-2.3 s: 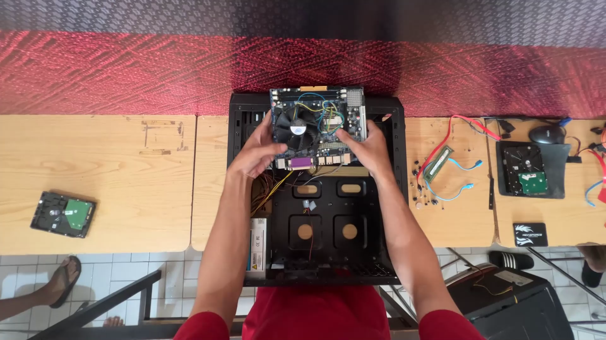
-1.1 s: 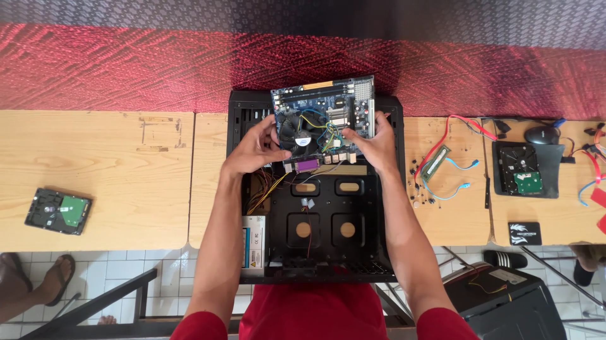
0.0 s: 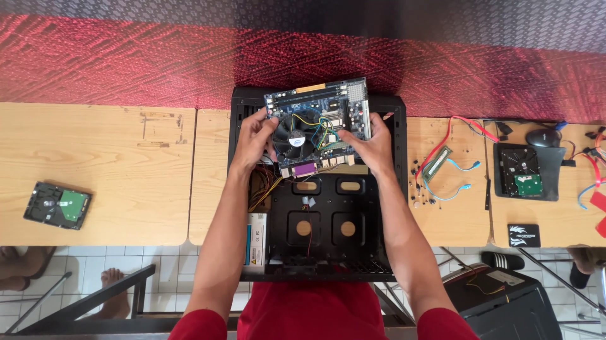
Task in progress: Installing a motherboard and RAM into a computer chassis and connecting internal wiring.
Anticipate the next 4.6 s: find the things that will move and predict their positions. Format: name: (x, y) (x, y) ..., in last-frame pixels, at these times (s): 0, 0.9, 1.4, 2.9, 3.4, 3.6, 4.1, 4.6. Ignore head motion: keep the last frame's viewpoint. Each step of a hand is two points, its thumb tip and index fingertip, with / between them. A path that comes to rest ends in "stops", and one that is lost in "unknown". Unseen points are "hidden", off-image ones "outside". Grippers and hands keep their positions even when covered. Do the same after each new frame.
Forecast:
blue motherboard with CPU fan: (318, 127) (320, 125) (321, 130) (322, 132) (328, 131) (328, 135) stops
left hand: (276, 120)/(281, 104) (279, 118)/(283, 102) (281, 120)/(286, 106) (291, 123)/(292, 106) (291, 123)/(290, 107) (292, 122)/(293, 107) (285, 119)/(285, 106) (283, 121)/(287, 110)
right hand: (339, 130)/(357, 118) (339, 132)/(359, 119) (330, 116)/(340, 81) (322, 130)/(319, 100) (389, 109)/(384, 113) (370, 115)/(374, 115) (362, 119)/(370, 116) (363, 118)/(371, 114)

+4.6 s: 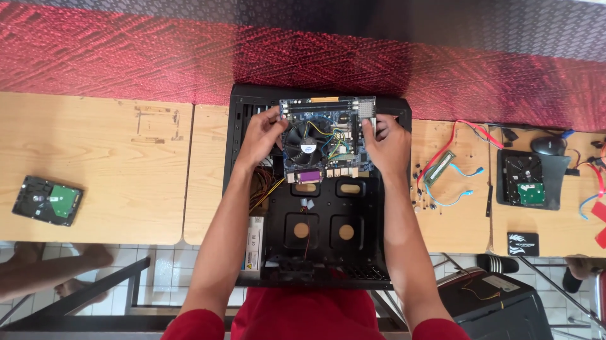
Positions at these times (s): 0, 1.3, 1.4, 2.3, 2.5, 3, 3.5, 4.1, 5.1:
left hand: (284, 122)/(288, 110) (275, 114)/(288, 112) (275, 114)/(288, 114) (278, 119)/(290, 118) (278, 119)/(291, 117) (277, 118)/(290, 118) (278, 120)/(288, 125) stops
right hand: (367, 123)/(376, 119) (367, 123)/(366, 124) (325, 131)/(323, 135) (284, 130)/(287, 130) (282, 129)/(289, 129) (280, 129)/(290, 128) (282, 132)/(292, 133) (282, 130)/(289, 128) (286, 129)/(292, 129)

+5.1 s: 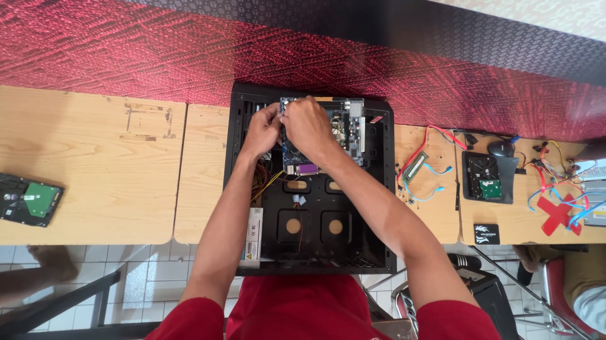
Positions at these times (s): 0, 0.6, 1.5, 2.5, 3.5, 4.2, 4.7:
left hand: (278, 114)/(289, 120) (278, 112)/(288, 120) (277, 115)/(289, 119) (305, 131)/(293, 113) (305, 132)/(293, 115) (297, 131)/(285, 117) (297, 132)/(285, 115)
right hand: (287, 123)/(292, 124) (280, 122)/(288, 117) (293, 107)/(292, 113) (319, 122)/(318, 117) (318, 121)/(316, 118) (322, 159)/(323, 155) (319, 158)/(321, 156)

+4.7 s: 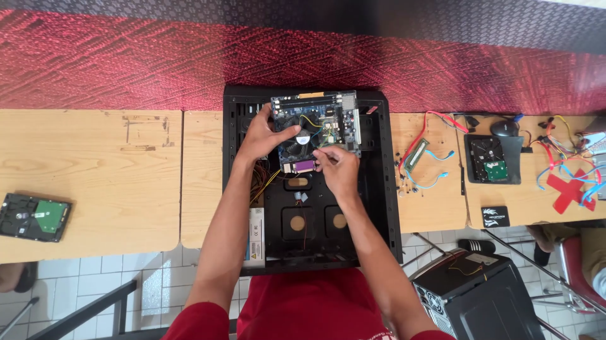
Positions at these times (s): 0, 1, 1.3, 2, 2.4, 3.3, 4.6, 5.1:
left hand: (291, 128)/(277, 112) (280, 116)/(281, 112) (278, 114)/(280, 109) (281, 116)/(283, 112) (277, 118)/(278, 111) (287, 114)/(285, 111) (291, 135)/(278, 112) (291, 137)/(278, 113)
right hand: (314, 152)/(316, 151) (320, 152)/(325, 148) (355, 155)/(361, 164) (318, 148)/(317, 157) (319, 153)/(320, 160) (321, 150)/(319, 160) (316, 117)/(363, 92) (312, 119)/(367, 87)

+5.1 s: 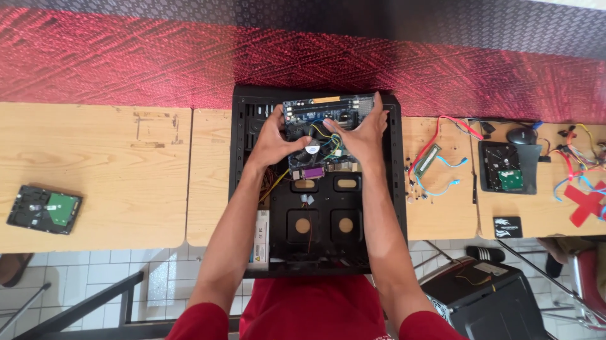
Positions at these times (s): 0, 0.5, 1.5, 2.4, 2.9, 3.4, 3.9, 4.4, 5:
blue motherboard with CPU fan: (329, 135) (330, 135) (318, 124) stops
multicolored fan cable with white connector: (332, 139) (332, 139) (332, 139) (335, 127) (328, 127) (332, 125) (338, 123) (342, 121) (347, 120)
left hand: (299, 140)/(287, 115) (299, 139)/(286, 115) (296, 124)/(276, 99) stops
right hand: (321, 123)/(379, 92) (349, 113)/(385, 102) (361, 123)/(365, 118) (341, 130)/(338, 126) (331, 133)/(330, 128) (334, 127)/(343, 126) (341, 128)/(343, 119) (347, 123)/(350, 114) (356, 120)/(357, 116)

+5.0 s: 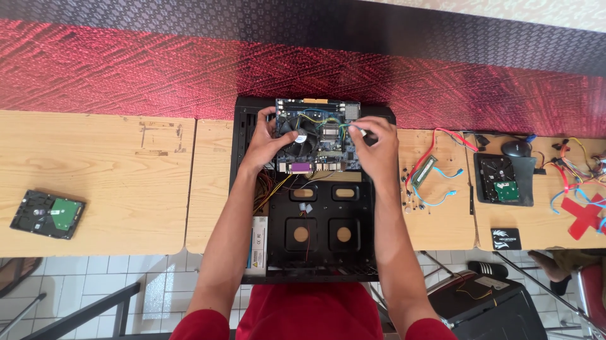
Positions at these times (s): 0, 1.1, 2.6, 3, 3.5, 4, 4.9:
multicolored fan cable with white connector: (338, 125) (331, 136) (353, 114) (357, 122) (314, 114) (309, 121) (303, 124)
right hand: (350, 129)/(351, 125) (334, 156)/(332, 154) (403, 127)/(409, 122) (396, 92)/(396, 89) (288, 104)/(285, 100) (285, 107)/(282, 108) (289, 116)/(281, 102)

